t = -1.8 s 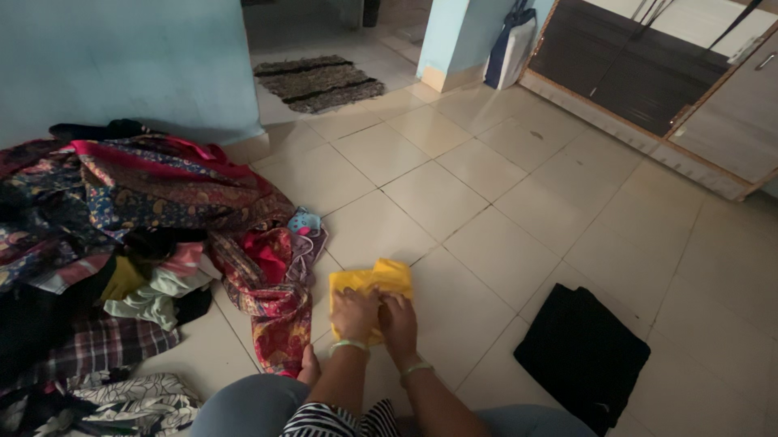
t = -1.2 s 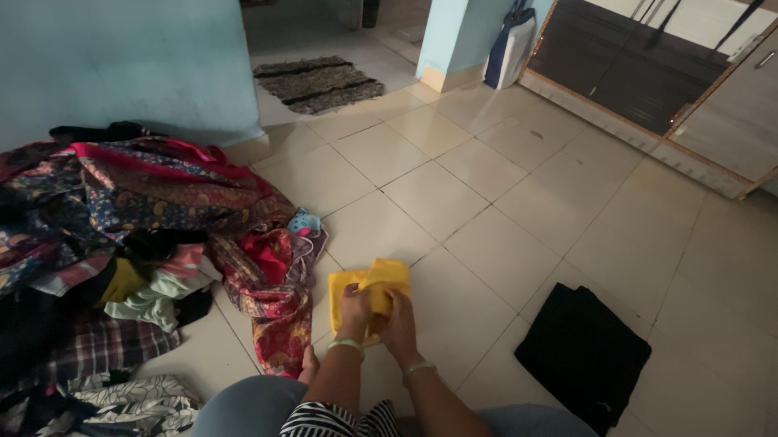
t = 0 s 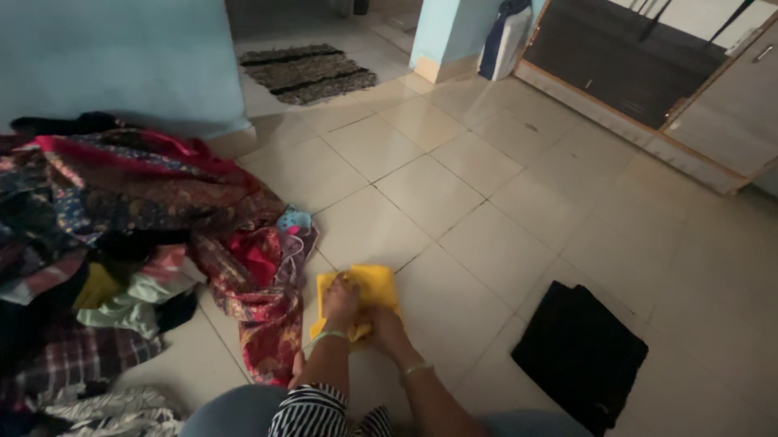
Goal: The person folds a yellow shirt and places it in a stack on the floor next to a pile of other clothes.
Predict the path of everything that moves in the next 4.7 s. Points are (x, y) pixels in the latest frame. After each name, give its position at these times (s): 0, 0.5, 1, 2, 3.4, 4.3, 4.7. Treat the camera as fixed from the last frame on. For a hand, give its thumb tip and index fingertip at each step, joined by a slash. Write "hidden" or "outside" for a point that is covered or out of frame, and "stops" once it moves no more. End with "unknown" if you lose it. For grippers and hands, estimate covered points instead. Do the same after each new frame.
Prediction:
yellow shirt: (363, 297) (358, 304) (350, 304) (367, 318) (374, 319) stops
left hand: (358, 281)/(341, 268) (347, 266)/(348, 266) (335, 282)/(322, 270) (347, 284)/(341, 275) (357, 289)/(356, 284) (382, 321)/(383, 295) (379, 319)/(376, 292)
right hand: (358, 340)/(357, 322) (365, 338)/(364, 324) (380, 312)/(375, 303) (401, 331)/(402, 322) (398, 293)/(403, 300) (366, 314)/(377, 292) (376, 310)/(386, 289)

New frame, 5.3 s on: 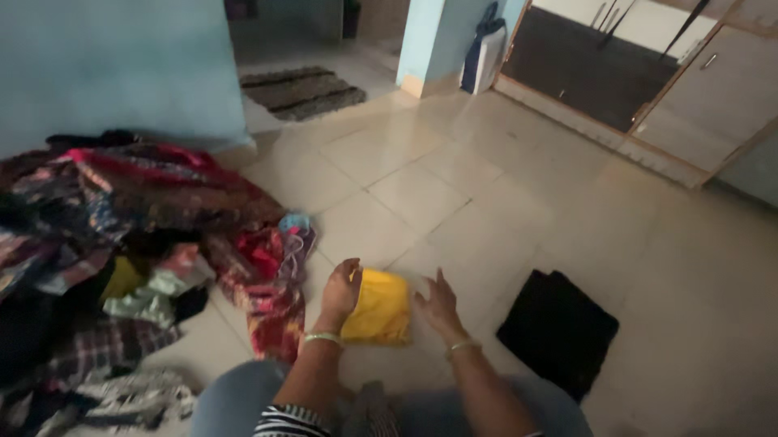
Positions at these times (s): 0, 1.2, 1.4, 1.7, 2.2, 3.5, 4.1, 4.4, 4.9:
left hand: (359, 274)/(355, 265) (334, 307)/(333, 302) (333, 306)/(332, 302) (337, 308)/(330, 306) (345, 309)/(326, 306) (347, 307)/(341, 311) (352, 295)/(350, 305) (347, 308)/(335, 310) (367, 291)/(365, 283)
right hand: (414, 295)/(426, 277) (375, 353)/(379, 315) (367, 359)/(363, 324) (365, 358)/(366, 320) (361, 356)/(358, 326) (363, 350)/(362, 328) (371, 354)/(373, 320) stops

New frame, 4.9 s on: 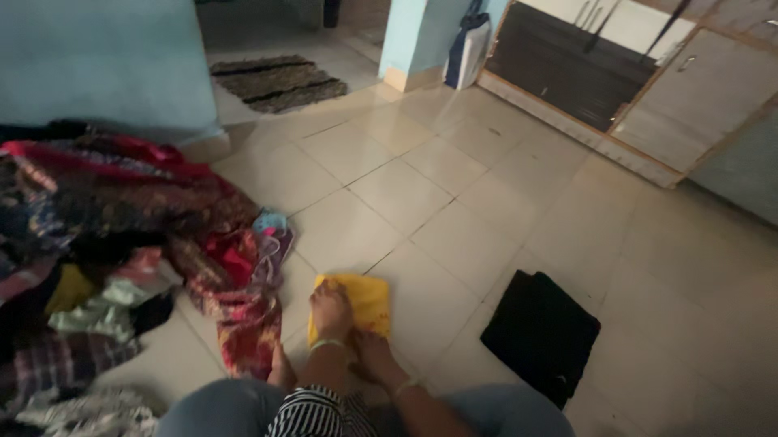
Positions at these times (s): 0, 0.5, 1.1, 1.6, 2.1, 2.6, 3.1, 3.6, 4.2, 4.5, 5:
yellow shirt: (355, 307) (351, 311) (347, 314) (371, 317) (381, 322) stops
left hand: (344, 298)/(343, 290) (321, 285)/(324, 276) (347, 324)/(329, 302) (350, 323)/(344, 319) (374, 330)/(369, 323) (384, 324)/(384, 326) (381, 322)/(380, 322) (378, 323)/(377, 318) (372, 323)/(366, 317) (374, 322)/(372, 316) (366, 335)/(359, 337)
right hand: (350, 364)/(349, 333) (351, 373)/(345, 338) (352, 349)/(350, 323) (395, 335)/(398, 324) (405, 369)/(406, 342) (398, 358)/(393, 339) (390, 348)/(393, 344) (396, 341)/(396, 326) (402, 340)/(400, 321) (391, 353)/(389, 318) (401, 318)/(400, 315)

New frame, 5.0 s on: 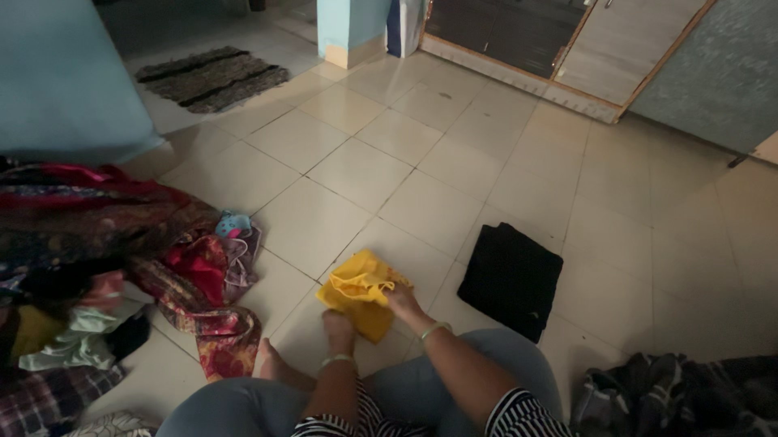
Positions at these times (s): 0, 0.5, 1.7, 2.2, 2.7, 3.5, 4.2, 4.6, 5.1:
yellow shirt: (362, 293) (358, 277) (335, 297) (332, 298) (332, 301) (322, 298) (352, 290) stops
left hand: (348, 308)/(343, 311) (332, 281)/(329, 277) (274, 287)/(272, 283) (270, 292)/(270, 281) (274, 292)/(273, 288) (271, 283)/(264, 267) (344, 289)/(340, 272) (363, 308)/(331, 277) (354, 300)/(341, 274)
right hand: (379, 286)/(379, 284) (399, 251)/(394, 250) (405, 265)/(399, 254) (371, 291)/(364, 272) (380, 281)/(375, 282) (400, 277)/(397, 260) (375, 296)/(373, 293) (389, 297)/(392, 281) (354, 304)/(353, 281)

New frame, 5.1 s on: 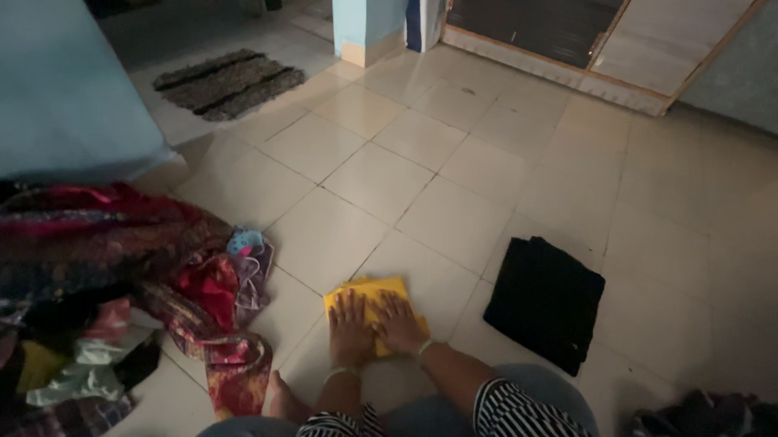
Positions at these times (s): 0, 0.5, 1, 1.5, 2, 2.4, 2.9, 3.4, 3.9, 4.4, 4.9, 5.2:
yellow shirt: (374, 316) (376, 318) (394, 338) (384, 351) (354, 349) (320, 365) (334, 361) (339, 365) (337, 365) (328, 364) (367, 357) (379, 341)
left hand: (373, 325)/(359, 295) (361, 318)/(350, 312) (431, 392)/(429, 363) (346, 353)/(367, 336) (271, 364)/(322, 332) (287, 363)/(331, 329) (299, 361)/(340, 331) (314, 361)/(351, 335) (314, 358)/(347, 331) (311, 352)/(340, 326) (376, 347)/(357, 316) (440, 396)/(418, 342)
right hand: (373, 325)/(372, 300) (377, 302)/(391, 279) (383, 356)/(374, 333) (381, 325)/(352, 321) (404, 323)/(394, 308) (370, 337)/(374, 315) (385, 319)/(388, 307) (330, 407)/(322, 353) (341, 385)/(337, 334) outside/(297, 398) (382, 330)/(354, 328) (396, 330)/(369, 324)

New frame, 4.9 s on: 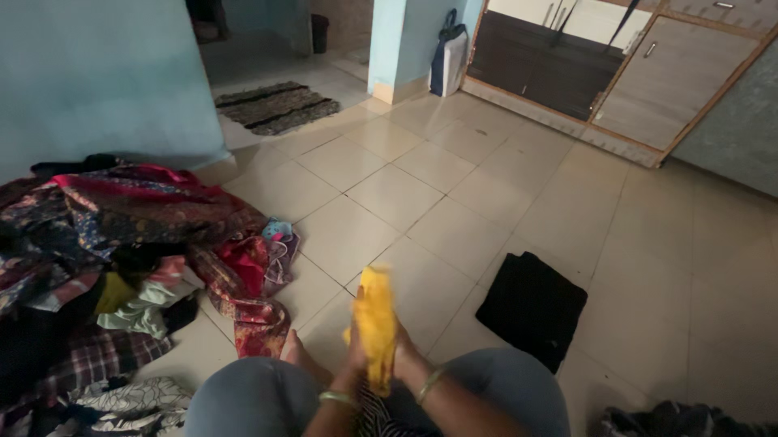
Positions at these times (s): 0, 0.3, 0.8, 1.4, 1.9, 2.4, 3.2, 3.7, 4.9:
yellow shirt: (374, 325) (387, 306) (399, 308) (376, 326) (384, 317) (368, 318) (341, 314) (183, 366) outside
left hand: (384, 315)/(370, 291) (433, 344)/(419, 298) (373, 307)/(367, 281) (393, 317)/(383, 285) (351, 297)/(371, 286) (332, 310)/(352, 295) (299, 334)/(319, 305) (151, 376)/(166, 342) outside
right hand: (389, 304)/(366, 304) (402, 307)/(379, 302) (411, 292)/(389, 284) (393, 310)/(370, 299) (373, 310)/(365, 285) (365, 332)/(351, 297) (383, 300)/(368, 304) (334, 321)/(334, 313) (277, 368)/(272, 346)

